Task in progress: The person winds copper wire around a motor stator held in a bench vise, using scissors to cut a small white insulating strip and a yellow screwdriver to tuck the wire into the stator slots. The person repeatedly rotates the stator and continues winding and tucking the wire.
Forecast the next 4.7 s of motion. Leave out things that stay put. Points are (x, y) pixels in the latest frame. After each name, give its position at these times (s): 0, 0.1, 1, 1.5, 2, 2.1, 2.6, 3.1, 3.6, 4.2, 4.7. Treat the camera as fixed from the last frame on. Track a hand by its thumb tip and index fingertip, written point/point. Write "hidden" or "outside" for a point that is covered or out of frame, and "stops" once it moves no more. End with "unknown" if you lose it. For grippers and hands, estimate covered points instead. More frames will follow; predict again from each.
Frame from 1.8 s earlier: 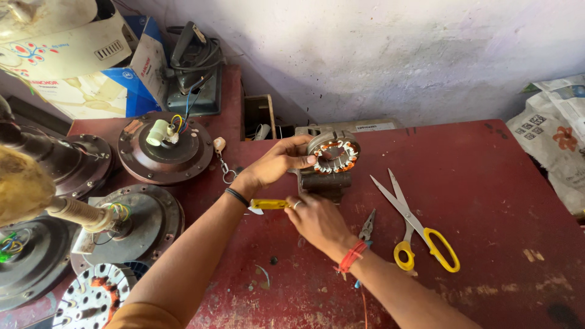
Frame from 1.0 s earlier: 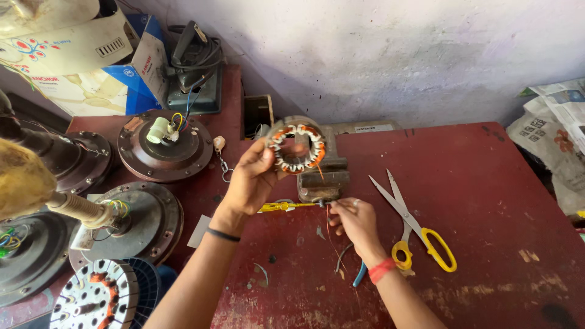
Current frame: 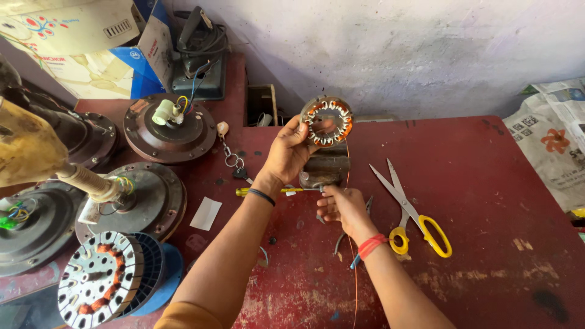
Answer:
copper-wound motor stator: (327, 122) (330, 123) (330, 122) (332, 124) (339, 134) (339, 136) (333, 137) (334, 138) stops
yellow screwdriver: (279, 190) (279, 191) (244, 192) stops
left hand: (304, 122)/(316, 115) (307, 122)/(318, 114) (308, 122)/(319, 116) (312, 124)/(322, 117) (321, 134)/(330, 123) (323, 136)/(332, 127) (322, 125)/(328, 118) (326, 108)/(323, 131) (332, 112)/(329, 136) stops
right hand: (327, 187)/(325, 194) (324, 189)/(320, 195) (324, 187)/(319, 188) (321, 186)/(320, 191) (361, 154)/(365, 139) (358, 143)/(359, 128) (351, 141)/(352, 125) (349, 144)/(352, 127) (351, 148)/(355, 133) (319, 189)/(329, 191) (320, 189)/(318, 201)

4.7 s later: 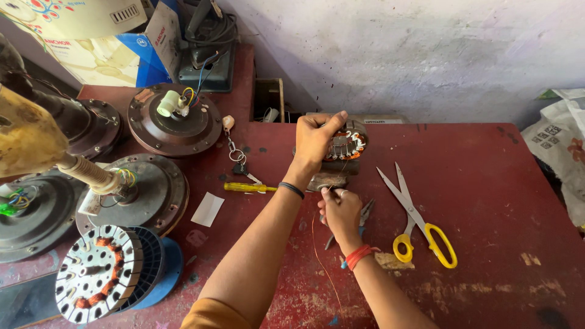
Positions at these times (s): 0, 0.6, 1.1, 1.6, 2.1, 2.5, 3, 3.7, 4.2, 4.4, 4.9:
yellow screwdriver: (253, 188) (253, 188) (253, 188) (253, 188) (253, 188) (253, 188) (249, 190) (241, 190) (265, 200) (264, 196) (273, 183)
right hand: (324, 190)/(322, 201) (331, 189)/(325, 193) (334, 192)/(328, 193) (331, 190)/(325, 189) (330, 190)/(327, 189) (347, 217)/(344, 209) (265, 199)/(267, 193) (289, 203)/(286, 194) (288, 205)/(275, 193) (287, 198)/(277, 189) (293, 190)/(289, 179)

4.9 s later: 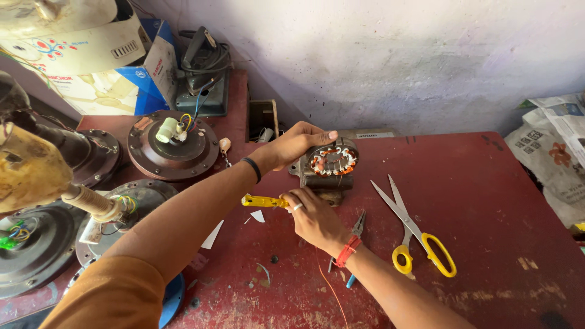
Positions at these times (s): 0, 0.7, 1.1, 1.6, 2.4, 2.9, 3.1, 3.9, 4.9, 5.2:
yellow screwdriver: (270, 202) (301, 190) (315, 186) (314, 187) (346, 184) (368, 187) (373, 188) (387, 191) (398, 228) (386, 230)
left hand: (336, 133)/(336, 152) (335, 133)/(336, 153) (333, 136)/(338, 150) (343, 151)/(335, 149) (313, 132)/(321, 145) (311, 133)/(321, 145) (311, 133)/(321, 145) (311, 134)/(323, 148) (317, 231)/(311, 235) (324, 221)/(317, 216)
right hand: (290, 207)/(286, 196) (315, 200)/(312, 188) (319, 195)/(322, 188) (315, 192)/(349, 176) (330, 193)/(362, 181) (346, 192)/(373, 178) (351, 192)/(373, 179) (362, 194)/(377, 191) (390, 237)/(398, 237) (377, 242)/(386, 242)

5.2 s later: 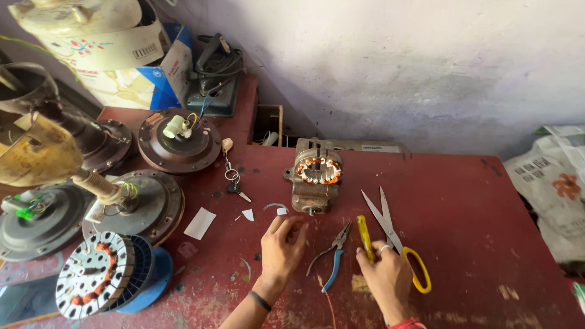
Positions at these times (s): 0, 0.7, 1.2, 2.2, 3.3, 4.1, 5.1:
yellow screwdriver: (367, 240) (361, 244) (364, 243) (359, 255) stops
copper wire strand: (323, 283) (317, 253) (319, 285) (323, 228) (311, 258) (323, 198) (320, 187)
left hand: (306, 225)/(300, 220) (319, 179)/(318, 183) (323, 188)/(325, 189) (325, 251)/(309, 216) (314, 205)/(319, 211) (289, 206)/(296, 212) (290, 182)/(299, 186)
right hand: (360, 251)/(369, 253) (359, 253)/(371, 251) (361, 253)/(375, 252) (324, 202)/(326, 194) (309, 224)/(301, 229) (325, 206)/(314, 212) (328, 195)/(323, 199)

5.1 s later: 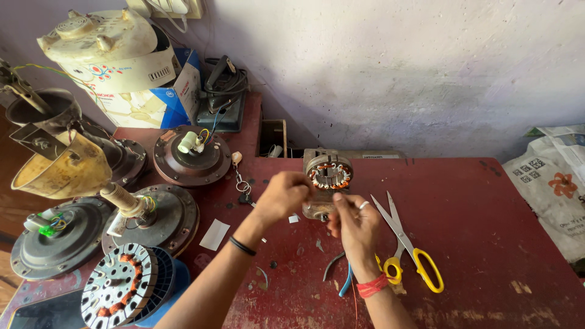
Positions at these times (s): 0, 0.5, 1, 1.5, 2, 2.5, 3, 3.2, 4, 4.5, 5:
copper wire strand: (331, 192) (334, 279) (334, 286) (336, 289) (335, 292) (333, 310) (323, 249) (330, 243) (333, 252) (333, 290) (319, 211)
left hand: (302, 189)/(310, 193) (314, 143)/(315, 160) (329, 147)/(326, 174) (337, 137)/(327, 170) (337, 145)/(329, 172) (328, 161)/(330, 161) (326, 162)/(333, 161) (326, 163)/(338, 159) (327, 165)/(333, 162) (325, 168)/(329, 169) (316, 194)/(317, 165)
right hand: (340, 199)/(335, 204) (330, 180)/(330, 189) (327, 178)/(328, 186) (329, 181)/(328, 186) (322, 181)/(326, 180) (312, 207)/(313, 200) (329, 194)/(333, 186) (327, 192)/(332, 184) (332, 196)/(336, 194) (318, 200)/(322, 199) (317, 218)/(318, 216)

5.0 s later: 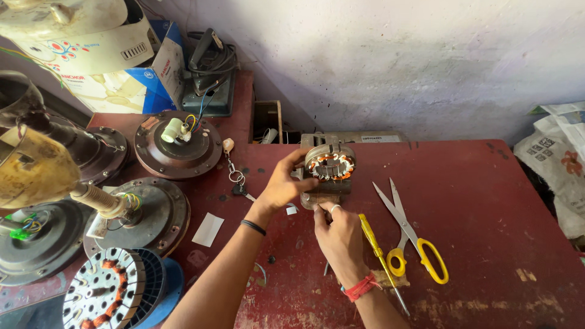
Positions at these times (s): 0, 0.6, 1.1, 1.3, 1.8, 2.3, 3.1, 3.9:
copper wire strand: (318, 201) (325, 217) (319, 219) (312, 206) (307, 191) (316, 186) (322, 194) (320, 204)
left hand: (315, 183)/(315, 152) (332, 183)/(326, 162) (325, 187)/(324, 167) (318, 179)/(319, 166) (300, 157)/(318, 158) (300, 152)/(318, 155) (307, 179)/(317, 165) (331, 183)/(329, 167)
right hand: (317, 209)/(318, 206) (326, 229)/(325, 227) (322, 229)/(324, 221) (314, 217)/(326, 204) (307, 196)/(311, 192) (317, 188)/(318, 186) (323, 202)/(323, 197) (320, 211)/(321, 204)

